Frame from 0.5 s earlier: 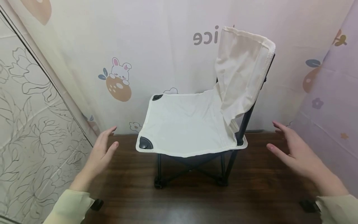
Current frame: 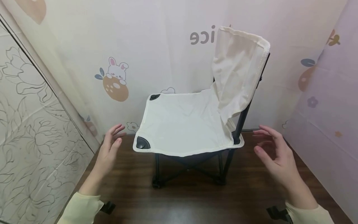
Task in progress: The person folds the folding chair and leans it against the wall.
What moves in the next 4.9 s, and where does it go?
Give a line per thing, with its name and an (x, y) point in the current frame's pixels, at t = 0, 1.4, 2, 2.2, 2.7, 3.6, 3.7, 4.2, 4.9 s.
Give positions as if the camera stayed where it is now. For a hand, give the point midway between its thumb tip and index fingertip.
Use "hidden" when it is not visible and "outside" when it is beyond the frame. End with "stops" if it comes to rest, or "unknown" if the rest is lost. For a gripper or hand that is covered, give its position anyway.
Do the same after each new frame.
white fabric folding chair with black frame: (201, 114) (201, 115) (202, 115) (202, 115) (204, 115) (208, 117) stops
left hand: (125, 132) (144, 139) (145, 140) (145, 140) (147, 143) (154, 150) (155, 149) (155, 153) (149, 141)
right hand: (266, 137) (229, 138) (228, 142) (228, 142) (232, 143) (242, 143) (242, 143) (242, 142) (248, 141)

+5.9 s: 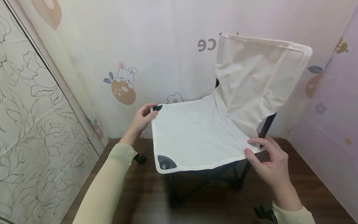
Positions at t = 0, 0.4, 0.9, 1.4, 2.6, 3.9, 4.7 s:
white fabric folding chair with black frame: (214, 122) (214, 122) (214, 122) (213, 122) (211, 122) (208, 121) (207, 120)
left hand: (162, 108) (162, 108) (162, 109) (157, 114) (150, 124) (144, 135) (145, 139)
right hand: (255, 146) (256, 146) (256, 146) (256, 147) (259, 143) (257, 135) (255, 127)

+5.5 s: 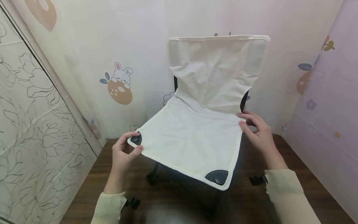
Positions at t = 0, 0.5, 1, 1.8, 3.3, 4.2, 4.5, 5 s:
white fabric folding chair with black frame: (201, 115) (200, 114) (199, 114) (198, 113) (193, 112) stops
left hand: (144, 141) (144, 142) (145, 143) (149, 145) stops
right hand: (246, 120) (245, 118) (242, 115) (241, 113) (234, 106) (245, 132) (242, 144) (236, 154)

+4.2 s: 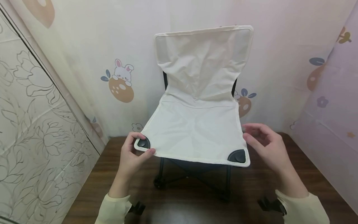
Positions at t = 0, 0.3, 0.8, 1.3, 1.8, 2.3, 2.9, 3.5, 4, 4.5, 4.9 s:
right hand: (251, 131) (247, 145) (241, 155) (242, 158) (242, 158) (243, 160) (245, 159) (247, 156) (249, 153) (249, 148) (250, 145)

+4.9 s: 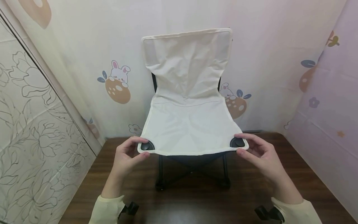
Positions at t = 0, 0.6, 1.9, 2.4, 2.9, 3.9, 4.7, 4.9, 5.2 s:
left hand: (152, 148) (153, 148) (151, 148) (150, 147) (151, 147) (153, 145) (154, 141) stops
right hand: (244, 145) (244, 144) (244, 146) (244, 146) (244, 145) (243, 143) (240, 139) stops

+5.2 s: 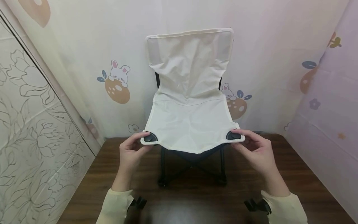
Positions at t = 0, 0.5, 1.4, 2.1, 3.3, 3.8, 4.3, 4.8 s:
left hand: (155, 140) (156, 138) (157, 136) (158, 134) (159, 133) (160, 132) stops
right hand: (240, 138) (239, 137) (237, 133) (236, 132) (234, 131) (234, 131) stops

